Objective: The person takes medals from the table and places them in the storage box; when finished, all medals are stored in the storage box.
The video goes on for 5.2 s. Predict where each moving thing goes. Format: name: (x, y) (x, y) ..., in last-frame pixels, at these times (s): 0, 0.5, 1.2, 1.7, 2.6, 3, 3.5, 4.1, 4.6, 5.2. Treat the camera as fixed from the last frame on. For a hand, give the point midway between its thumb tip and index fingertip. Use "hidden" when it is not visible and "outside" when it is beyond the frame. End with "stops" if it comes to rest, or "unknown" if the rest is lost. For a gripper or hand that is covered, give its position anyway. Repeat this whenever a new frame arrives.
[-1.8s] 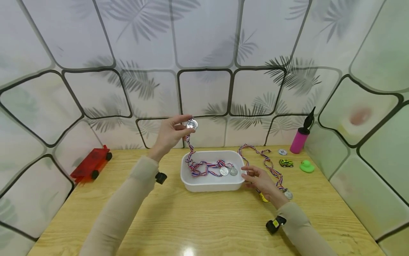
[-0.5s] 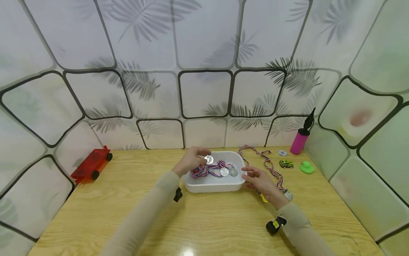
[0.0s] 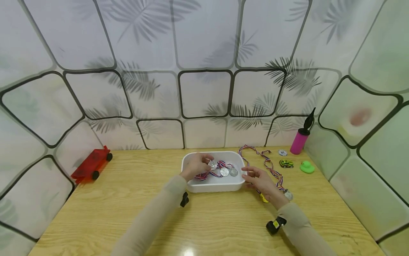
silver medal with striped ribbon: (213, 164) (215, 169) (216, 173) stops
left hand: (212, 164) (214, 168) (216, 172) (213, 170) (210, 161) (202, 163) (191, 165) (184, 172) stops
right hand: (242, 172) (242, 172) (242, 172) (242, 172) (242, 172) (245, 172) (256, 179) (263, 192) (261, 201) (260, 200)

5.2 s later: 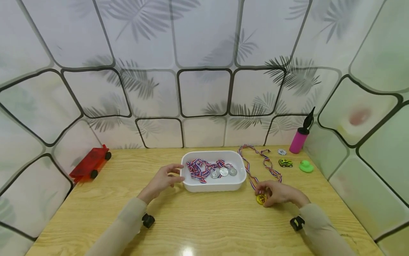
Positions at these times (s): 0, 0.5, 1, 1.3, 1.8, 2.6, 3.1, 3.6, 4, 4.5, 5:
gold medal with striped ribbon: (261, 199) (259, 192) (261, 169) (262, 157) (260, 136) (250, 125) (255, 112) (252, 105) (247, 97) (238, 109) (226, 123)
right hand: (259, 199) (256, 190) (258, 167) (260, 154) (258, 135) (246, 124) (252, 111) (249, 103) (243, 95) (233, 108) (221, 121)

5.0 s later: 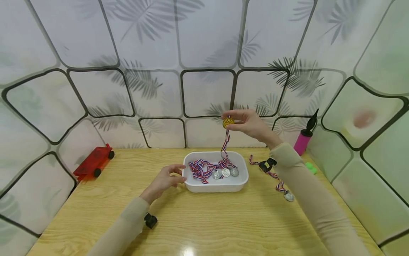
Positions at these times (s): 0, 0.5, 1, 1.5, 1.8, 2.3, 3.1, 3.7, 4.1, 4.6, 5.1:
gold medal with striped ribbon: (228, 123) (216, 132) (205, 142) (200, 152) (196, 161) (192, 171) (190, 176) (191, 177) stops
right hand: (224, 122) (212, 131) (201, 141) (197, 151) (194, 159) (190, 168) (190, 172) (191, 171) (195, 169) (204, 165) (218, 160)

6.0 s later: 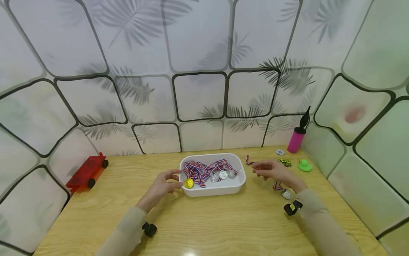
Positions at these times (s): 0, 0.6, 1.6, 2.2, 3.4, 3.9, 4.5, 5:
silver medal with striped ribbon: (287, 194) (287, 194) (286, 193) (280, 188) (279, 188) (275, 179) (269, 166) (264, 151)
right hand: (254, 169) (275, 172) (285, 194) (278, 190) (276, 184) (273, 176) (266, 164) (260, 149)

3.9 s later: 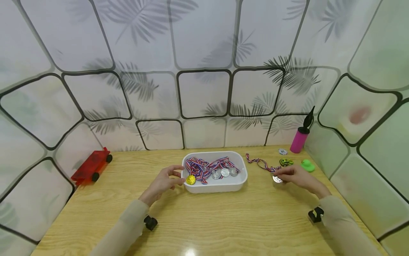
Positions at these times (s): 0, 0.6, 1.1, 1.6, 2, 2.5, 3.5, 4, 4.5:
silver medal with striped ribbon: (277, 178) (271, 165) (266, 150) (261, 139) (257, 128) (249, 131) (234, 142) (220, 144) (211, 150)
right hand: (275, 175) (269, 163) (263, 148) (259, 133) (255, 124) (246, 126) (232, 138) (216, 142) (208, 149)

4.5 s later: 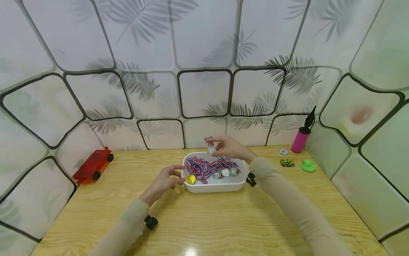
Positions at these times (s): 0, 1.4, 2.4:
silver medal with striped ribbon: (212, 150) (203, 166) (203, 175)
right hand: (209, 148) (201, 165) (201, 170)

